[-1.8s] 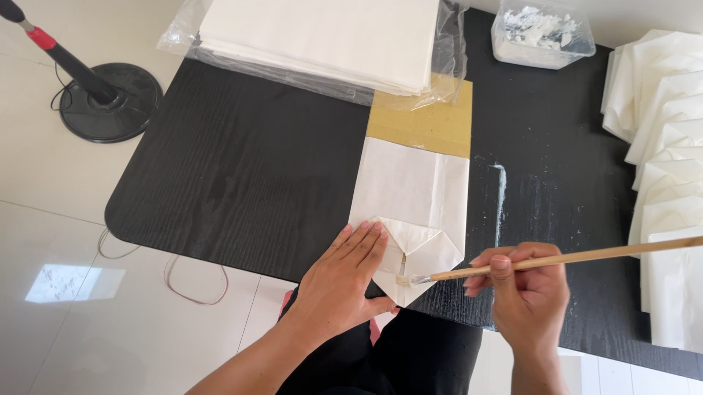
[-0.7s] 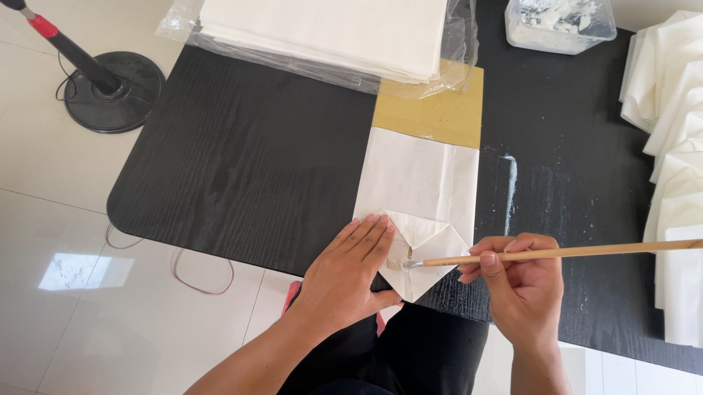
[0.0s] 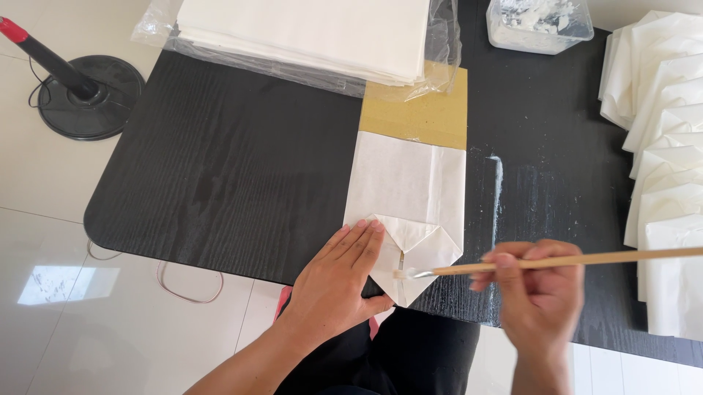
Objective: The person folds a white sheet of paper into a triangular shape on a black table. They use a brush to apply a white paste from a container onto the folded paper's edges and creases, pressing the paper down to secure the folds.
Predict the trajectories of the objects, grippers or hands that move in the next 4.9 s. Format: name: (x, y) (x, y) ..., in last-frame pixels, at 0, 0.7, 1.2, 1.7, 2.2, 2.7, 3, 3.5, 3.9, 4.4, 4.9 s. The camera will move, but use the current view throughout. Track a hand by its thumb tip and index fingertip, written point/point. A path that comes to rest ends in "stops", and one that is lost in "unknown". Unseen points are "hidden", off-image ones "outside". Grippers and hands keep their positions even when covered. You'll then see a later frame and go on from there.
long wooden paste brush: (560, 261) (597, 278) (567, 266) (551, 274) (557, 288) (559, 301) (583, 316) (575, 323) (572, 323) (566, 334) (556, 319)
left hand: (389, 299)/(380, 228) (388, 301)/(378, 225) (402, 316)/(382, 228) (379, 305)/(385, 233) (377, 305)/(385, 232) (378, 304)/(385, 232) (381, 304)/(384, 233) stops
right hand: (502, 256)/(524, 259) (540, 266)/(567, 274) (497, 264)/(518, 267) (483, 271)/(502, 275) (490, 280)/(515, 287) (492, 290)/(518, 299) (519, 299)/(544, 309) (503, 305)/(529, 315) (503, 302)/(534, 309) (485, 305)/(515, 319) (480, 291)/(507, 302)

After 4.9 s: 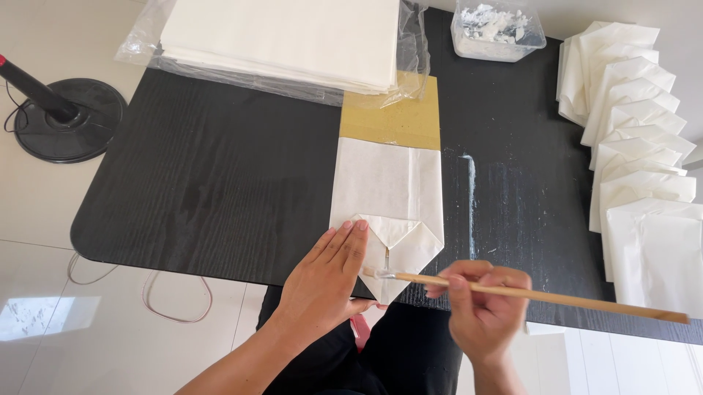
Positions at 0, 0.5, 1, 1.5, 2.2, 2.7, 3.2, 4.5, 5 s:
long wooden paste brush: (527, 294) (542, 314) (515, 274) (573, 307) (458, 355) (461, 344) (540, 309) (524, 284) (554, 292)
right hand: (459, 276)/(484, 284) (477, 298)/(503, 308) (458, 265)/(480, 273) (518, 285)/(545, 299) (447, 348)/(459, 368) (442, 333)/(460, 341) (479, 297)/(486, 295) (464, 273)/(475, 273) (498, 277)/(512, 280)

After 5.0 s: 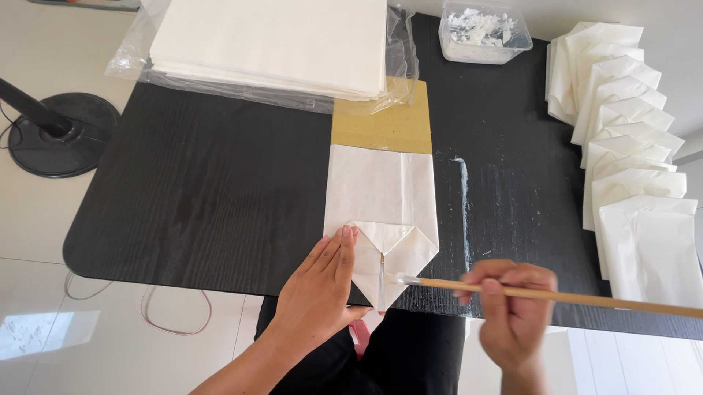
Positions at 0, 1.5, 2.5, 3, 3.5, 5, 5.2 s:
long wooden paste brush: (546, 295) (559, 308) (538, 324) (571, 271) (571, 43) (536, 52) (536, 52)
white folded paper bag: (382, 218) (382, 219) (382, 217) (383, 217) (382, 223) (384, 235) (384, 232)
left hand: (368, 312)/(355, 234) (368, 312)/(354, 235) (365, 310)/(354, 234) (366, 310)/(358, 236) (366, 265)/(361, 244) (389, 306)/(361, 230) (385, 287)/(357, 218)
right hand: (490, 281)/(504, 284) (511, 293)/(524, 296) (485, 307)/(498, 310) (558, 255)/(562, 253) (548, 35)/(547, 30) (401, 304)/(411, 258) (400, 290)/(413, 251)

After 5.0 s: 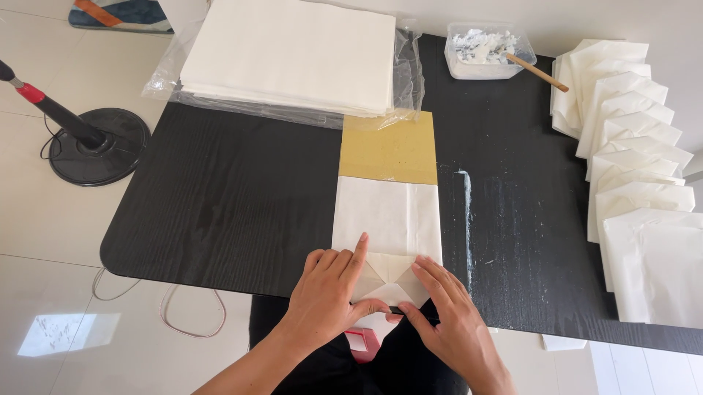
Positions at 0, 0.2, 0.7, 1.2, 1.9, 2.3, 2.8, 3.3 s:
left hand: (391, 309)/(366, 236) (389, 291)/(362, 225) (385, 277)/(374, 268) (373, 302)/(377, 276) (385, 309)/(371, 258) (387, 307)/(367, 253) (382, 300)/(364, 250) (378, 297)/(361, 247)
right hand: (403, 307)/(413, 264) (402, 294)/(415, 257) (396, 282)/(398, 271) (394, 310)/(393, 285) (392, 306)/(394, 279) (389, 312)/(395, 278) stops

